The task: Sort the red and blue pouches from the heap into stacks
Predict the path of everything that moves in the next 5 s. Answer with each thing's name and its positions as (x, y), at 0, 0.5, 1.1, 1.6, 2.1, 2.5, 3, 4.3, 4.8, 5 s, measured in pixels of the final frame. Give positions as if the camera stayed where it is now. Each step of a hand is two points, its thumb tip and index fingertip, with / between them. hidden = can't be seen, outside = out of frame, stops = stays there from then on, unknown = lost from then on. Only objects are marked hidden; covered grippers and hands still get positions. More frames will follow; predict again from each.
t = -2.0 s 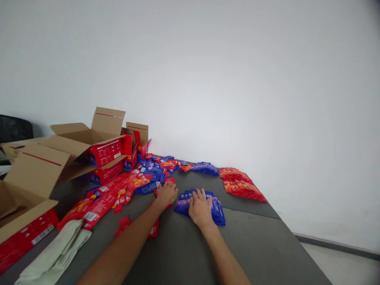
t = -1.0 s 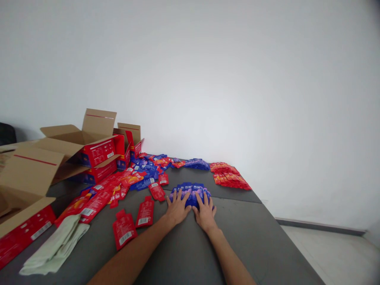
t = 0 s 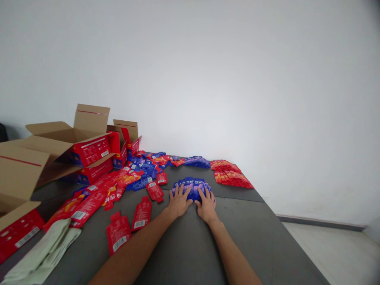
row of blue pouches: (192, 189) (195, 182) (198, 174) (197, 173) (198, 172) (196, 172) (197, 175) stops
red pouch: (154, 192) (154, 192) (154, 192) (154, 192) (154, 192) (154, 192) (154, 192) (182, 207) (183, 212) (186, 216)
left hand: (192, 200)/(191, 187) (195, 192)/(193, 181) (197, 182)/(196, 173) (197, 178)/(196, 170) (198, 178)/(196, 168) (196, 180)/(196, 169) (185, 189)/(183, 178) (174, 212)/(184, 207) (178, 203)/(180, 210) (184, 215)/(185, 217)
right hand: (199, 202)/(199, 188) (200, 194)/(201, 181) (201, 183)/(203, 173) (200, 179)/(203, 171) (201, 179)/(203, 170) (202, 178)/(205, 168) (196, 186)/(198, 175) (194, 222)/(186, 212) (193, 211)/(192, 209) (197, 208)/(197, 207)

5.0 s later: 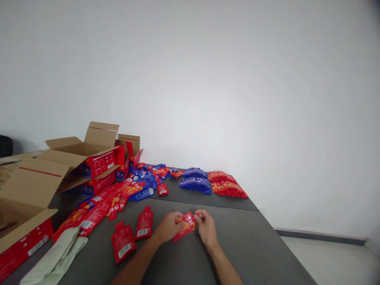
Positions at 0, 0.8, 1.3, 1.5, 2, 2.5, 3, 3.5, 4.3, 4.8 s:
red pouch: (185, 225) (190, 222) (186, 218) (185, 211) (186, 208) (179, 223) (183, 216) (191, 211) (197, 208) (200, 208)
left hand: (184, 222)/(185, 223) (188, 219)/(189, 223) (185, 215)/(186, 221) (186, 214)/(186, 216) (188, 222)/(186, 213) (179, 208)/(180, 211) (181, 212)/(180, 210) (187, 233)/(193, 216) (186, 230)/(187, 217) (174, 222)/(169, 214)
right hand: (195, 214)/(196, 214) (201, 211)/(199, 213) (191, 215)/(192, 224) (189, 217)/(187, 227) (189, 218)/(187, 228) (181, 233)/(184, 241) (187, 224)/(186, 232) (197, 221)/(197, 211) (196, 217)/(195, 209) (194, 218)/(194, 210)

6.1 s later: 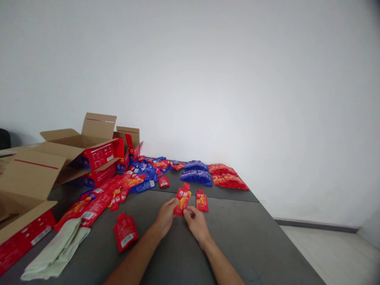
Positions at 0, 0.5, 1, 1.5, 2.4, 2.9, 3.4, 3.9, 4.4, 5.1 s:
red pouch: (182, 200) (185, 201) (178, 214) (175, 216) (194, 199) stops
red pouch: (126, 232) (126, 232) (126, 232) (126, 232) (126, 232) (126, 232) (126, 232) (126, 232) (122, 232) (164, 208)
left hand: (179, 200)/(182, 200) (187, 214)/(186, 210) (180, 201)/(179, 205) (175, 196)/(176, 200) (194, 204)/(191, 196) (194, 206)/(198, 199) (196, 209)/(202, 201) (184, 214)/(189, 204) (148, 220)/(147, 209) (165, 208)/(169, 207)
right hand: (185, 209)/(183, 210) (189, 210)/(189, 214) (187, 223)/(187, 225) (184, 224)/(183, 227) (208, 210)/(203, 203) (206, 210)/(202, 200) (207, 213)/(200, 201) (193, 213)/(189, 201) (166, 218)/(162, 209) (179, 214)/(176, 207)

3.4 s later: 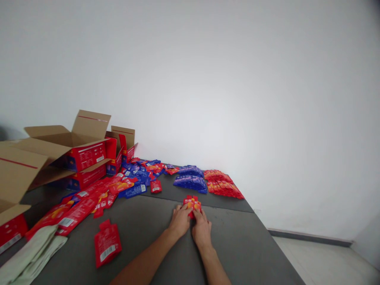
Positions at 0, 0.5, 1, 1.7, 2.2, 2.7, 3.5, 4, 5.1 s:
red pouch: (107, 243) (107, 243) (104, 242) (154, 215) (164, 214) (168, 207) (160, 222) (159, 222) (183, 204)
left hand: (188, 218)/(194, 209) (175, 224)/(180, 212) (135, 229)/(134, 217) (155, 216)/(159, 215) (159, 208)/(162, 208) (167, 218)/(168, 214) (159, 205)/(159, 207) (158, 204)/(156, 207) (177, 209)/(182, 206)
right hand: (199, 223)/(193, 210) (185, 222)/(181, 209) (154, 228)/(151, 217) (169, 223)/(166, 215) (169, 218)/(165, 218) (169, 218)/(167, 223) (166, 232)/(164, 237) (164, 231)/(163, 235) (193, 217)/(191, 210)

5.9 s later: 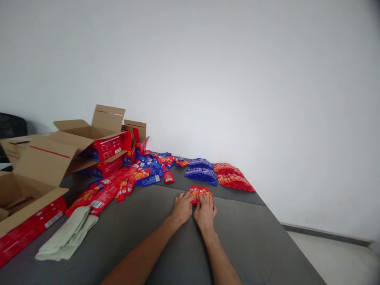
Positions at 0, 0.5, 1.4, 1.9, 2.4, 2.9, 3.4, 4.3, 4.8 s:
red pouch: (102, 200) (102, 200) (103, 206) (125, 217) (164, 219) (170, 219) (171, 208) (173, 211) (178, 201)
red pouch: hidden hidden hidden hidden hidden (166, 222) (176, 238) stops
left hand: (189, 204)/(197, 196) (149, 199)/(154, 188) (134, 194)/(131, 184) (147, 203)/(149, 194) (173, 202)/(169, 200) (174, 194)/(173, 201) (175, 192)/(174, 197) (179, 193)/(178, 197) (180, 199)/(180, 203)
right hand: (200, 204)/(199, 195) (159, 200)/(157, 190) (143, 199)/(144, 190) (159, 205)/(158, 196) (177, 211)/(174, 201) (183, 215)/(174, 214) (179, 207)/(175, 211) (178, 204)/(177, 210) (181, 203)/(180, 209)

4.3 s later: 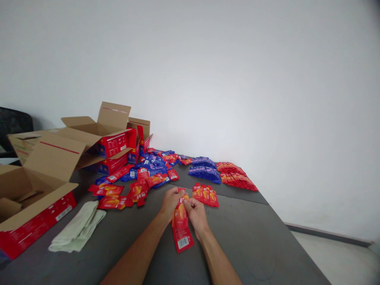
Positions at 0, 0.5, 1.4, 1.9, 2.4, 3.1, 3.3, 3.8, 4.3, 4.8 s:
red pouch: (181, 208) (185, 199) (188, 192) stops
red pouch: (182, 236) (182, 236) (182, 236) (182, 236) (182, 236) (182, 232) (181, 229) (183, 214) (176, 211) (180, 212)
right hand: (184, 201)/(183, 207) (188, 201)/(186, 206) (201, 201)/(200, 193) (203, 204)/(202, 196) (202, 204)/(201, 196) (188, 210)/(185, 213) (184, 210)/(182, 213) (185, 203)/(186, 207) (185, 201)/(184, 203) (185, 202)/(184, 208)

